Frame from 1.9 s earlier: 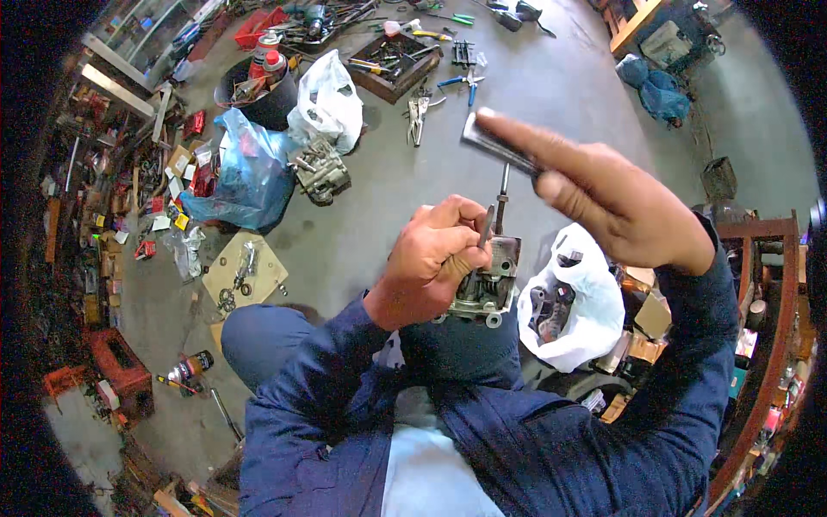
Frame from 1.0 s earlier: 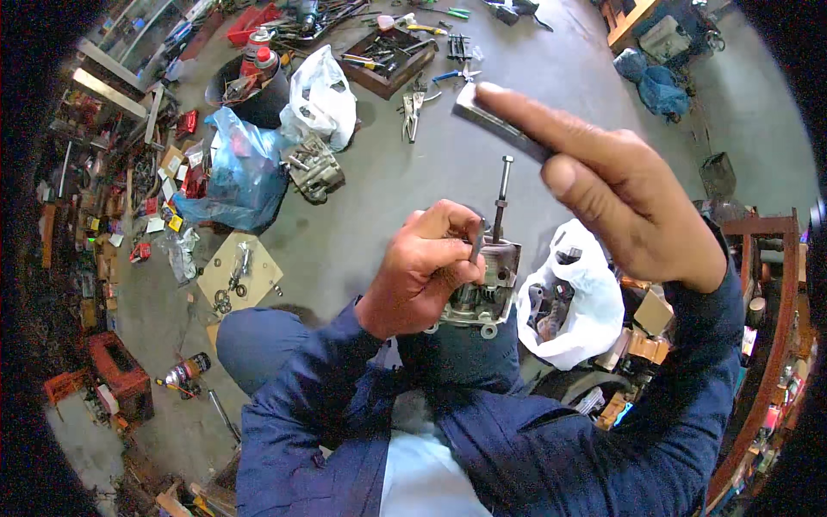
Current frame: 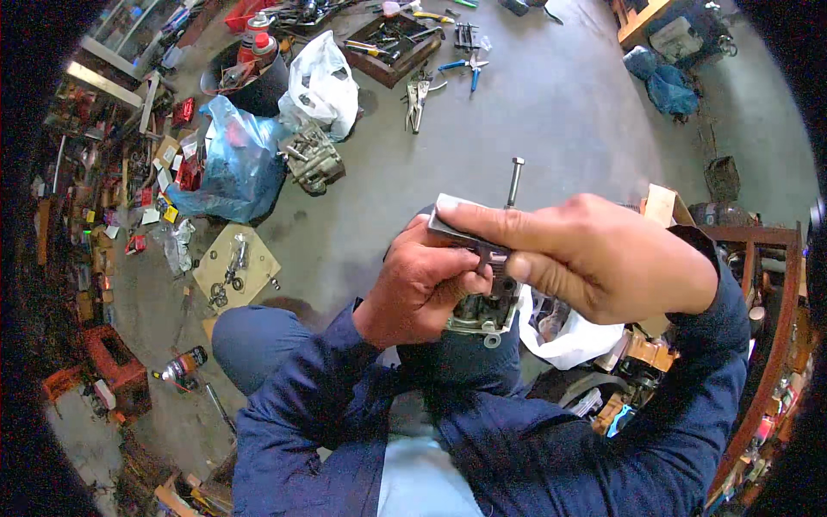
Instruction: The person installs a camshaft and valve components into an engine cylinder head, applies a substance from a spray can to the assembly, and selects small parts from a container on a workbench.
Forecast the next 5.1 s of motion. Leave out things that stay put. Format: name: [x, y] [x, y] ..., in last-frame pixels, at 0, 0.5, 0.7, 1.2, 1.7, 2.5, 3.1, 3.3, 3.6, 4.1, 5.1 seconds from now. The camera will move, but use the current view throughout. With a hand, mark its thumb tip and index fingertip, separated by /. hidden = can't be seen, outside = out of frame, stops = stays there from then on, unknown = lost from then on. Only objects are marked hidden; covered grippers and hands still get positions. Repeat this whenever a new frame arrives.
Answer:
metal engine cylinder head: [481, 295] [481, 295] [481, 295] [468, 289] [470, 313] [486, 297] [486, 302] [476, 295] [451, 296] [448, 292] [443, 248]
flat steel bar: [473, 237] [673, 85] [651, 150] [541, 248] [553, 268] [543, 254] [596, 265] [616, 249] [504, 205] hidden hidden
thin steel punch: [483, 258] [480, 254] [448, 244] [379, 259] [372, 301] [480, 267] [529, 274] [539, 273] hidden hidden hidden
long steel bolt with nut: [513, 191] [513, 191] [513, 191] [516, 214] [533, 286] [516, 205] [515, 209] [511, 210] [483, 208] [488, 205] [537, 264]
left hand: [477, 283]/[471, 283] [475, 281]/[466, 283] [469, 275]/[464, 283] [403, 271]/[403, 276] [406, 317]/[399, 312] [484, 297]/[474, 289] [502, 299]/[502, 288] [493, 282]/[487, 252] [459, 262]/[458, 242] [458, 258]/[450, 257] [419, 303]/[409, 190]
right hand: [524, 281]/[477, 210] [671, 146]/[633, 66] [651, 199]/[623, 135] [520, 279]/[516, 243] [529, 334]/[531, 242] [523, 267]/[524, 242] [523, 283]/[544, 245] [579, 230]/[568, 231] [501, 209]/[503, 216] [489, 195]/[485, 187] [475, 247]/[476, 233]

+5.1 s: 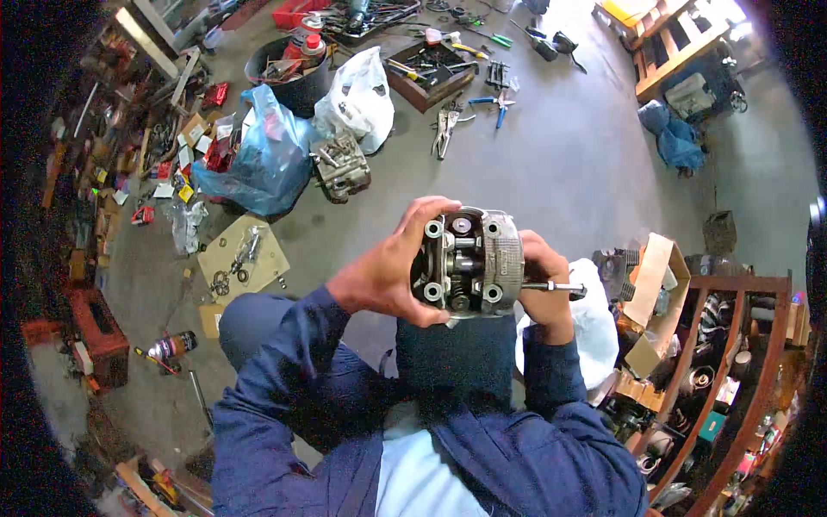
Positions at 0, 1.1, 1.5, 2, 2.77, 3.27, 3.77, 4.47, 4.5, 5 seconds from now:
metal engine cylinder head: [470, 264] [472, 260] [476, 262] [481, 256] [478, 253] [485, 256] [489, 253] [483, 258] [488, 255] [495, 248]
long steel bolt with nut: [552, 287] [554, 294] [559, 297] [558, 294] [558, 292] [570, 291] [572, 286] [519, 328] [531, 326] [552, 323]
left hand: [442, 312]/[450, 206] [433, 302]/[442, 260] [438, 308]/[444, 261] [435, 301]/[434, 250] [435, 298]/[435, 247] [439, 298]/[441, 248] [449, 287]/[464, 238] [466, 284]/[477, 238] [467, 284]/[480, 237] [472, 285]/[481, 221]
right hand: [497, 267]/[501, 254] [493, 268]/[497, 256] [491, 279]/[501, 258] [490, 277]/[498, 258] [486, 270]/[494, 260] [495, 282]/[501, 254] [509, 262]/[513, 249] [528, 260]/[532, 227] [535, 258]/[540, 226] [556, 235]/[569, 212]

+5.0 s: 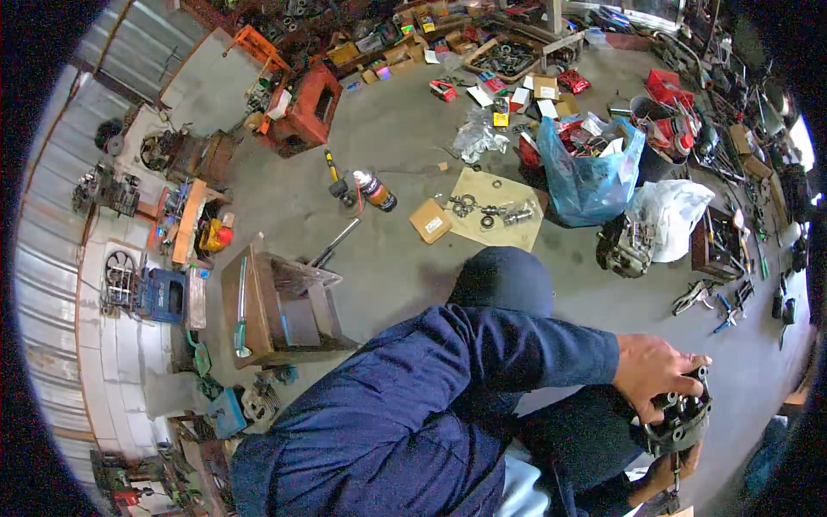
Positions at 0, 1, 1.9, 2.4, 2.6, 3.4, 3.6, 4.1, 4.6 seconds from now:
spray can with red straw: [375, 191] [356, 198] [542, 317] outside outside [614, 501] [616, 501] [619, 507] outside
long steel bolt with nut: [676, 481] hidden [679, 490] [681, 503] stops
left hand: [651, 418]/[694, 389] [380, 207]/[357, 196] [469, 264]/[529, 273] [610, 403]/[705, 357] [610, 416]/[706, 384] [613, 414]/[693, 389] [614, 413]/[694, 386] [614, 413]/[692, 386] [611, 419]/[692, 386]
right hand: [681, 439]/[699, 434] [669, 505]/[671, 500] [496, 386]/[644, 314] outside outside/[678, 515] [567, 495]/[631, 473] [568, 495]/[634, 474] [574, 501]/[640, 481] outside

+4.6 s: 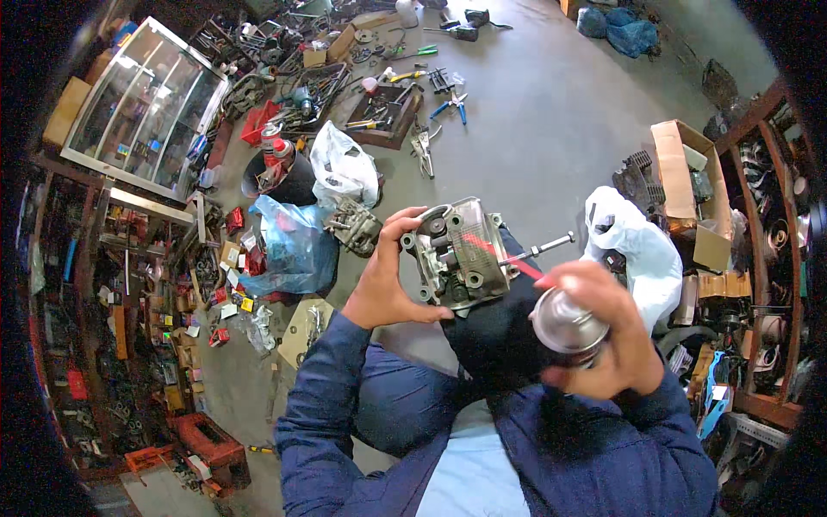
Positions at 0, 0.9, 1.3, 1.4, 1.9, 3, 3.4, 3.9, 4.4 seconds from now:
metal engine cylinder head: [456, 253] [446, 263] [443, 262] [443, 261] [453, 258] [450, 257] [438, 253] [447, 256] [451, 254]
spray can with red straw: [569, 333] [583, 308] [577, 312] [577, 311] [639, 293] [552, 200] stops
long steel bolt with nut: [536, 251] [509, 272] [506, 273] [506, 273] [519, 251] [510, 260] [518, 250] [506, 263] [496, 270]
left hand: [448, 313]/[421, 221] [428, 323]/[399, 240] [428, 320]/[400, 241] [428, 320]/[400, 241] [449, 313]/[418, 227] [439, 305]/[410, 230] [423, 305]/[396, 222] [430, 307]/[412, 217] [435, 308]/[415, 215]
right hand: [550, 376]/[554, 286] [572, 337]/[559, 262] [567, 335]/[552, 263] [566, 336]/[551, 264] [644, 309]/[654, 210] [542, 201]/[572, 172] [544, 193]/[571, 170] [479, 271]/[476, 254] [481, 258]/[483, 245]

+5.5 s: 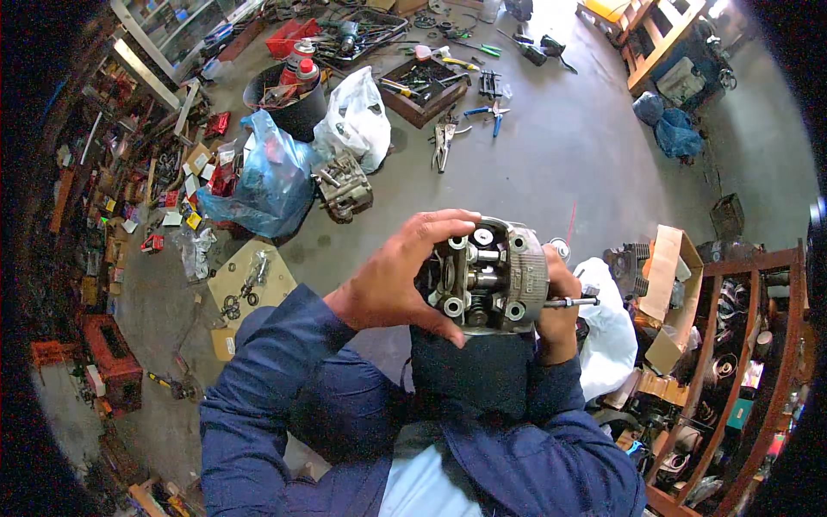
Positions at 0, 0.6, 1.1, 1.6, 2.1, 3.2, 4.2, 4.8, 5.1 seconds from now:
metal engine cylinder head: [486, 275] [488, 273] [492, 274] [509, 284] [494, 281] [525, 275] [570, 284] [578, 294] [576, 293]
left hand: [456, 343]/[474, 226] [459, 332]/[468, 222] [476, 335]/[470, 301] [515, 364]/[519, 307] [516, 341]/[537, 283] [232, 353]/[240, 355] [233, 302]/[230, 302] [294, 295]/[296, 296] [282, 289]/[283, 287]
right hand: [518, 280]/[523, 273] [515, 285]/[521, 276] [607, 304]/[611, 275] [576, 328]/[565, 311] [605, 316]/[602, 297] [587, 315]/[586, 308] [582, 332]/[583, 327] [591, 341]/[591, 337] [589, 340]/[588, 335]

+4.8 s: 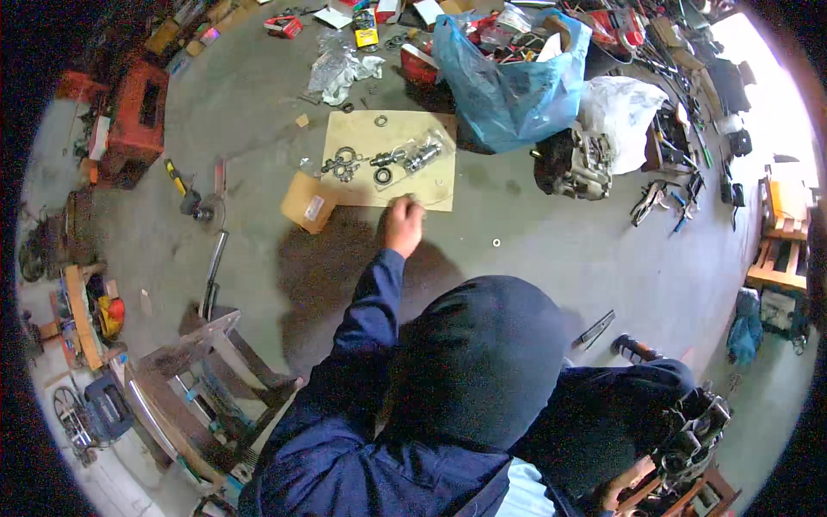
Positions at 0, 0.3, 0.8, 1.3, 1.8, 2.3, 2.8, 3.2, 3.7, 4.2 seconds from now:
metal engine cylinder head: [691, 434] [683, 428] [675, 425] [694, 405] [694, 405] [693, 412] [685, 395] [682, 396] stops
small metal rocker arm: [410, 202] [400, 188] [474, 242] [540, 285] hidden [741, 477] [736, 460] [729, 459] hidden hidden
long steel bolt with nut: hidden hidden hidden [652, 451] [671, 460] [695, 470] [687, 458] [684, 458] [685, 461] [673, 448]
left hand: [428, 204]/[426, 206] [417, 186]/[416, 184] [470, 246]/[469, 234] [425, 215]/[436, 159] [662, 455]/[680, 432] [686, 431]/[713, 423] [671, 414]/[712, 407] [665, 424]/[700, 413] [667, 420]/[691, 417] [660, 421]/[686, 418]
right hand: [633, 448]/[631, 444] [631, 446]/[629, 440] [632, 441]/[630, 434] [691, 458]/[694, 450] [675, 461]/[701, 448] [659, 449]/[674, 454] [661, 424]/[670, 431] [660, 424]/[673, 429] [665, 455]/[686, 453] [667, 446]/[677, 444]

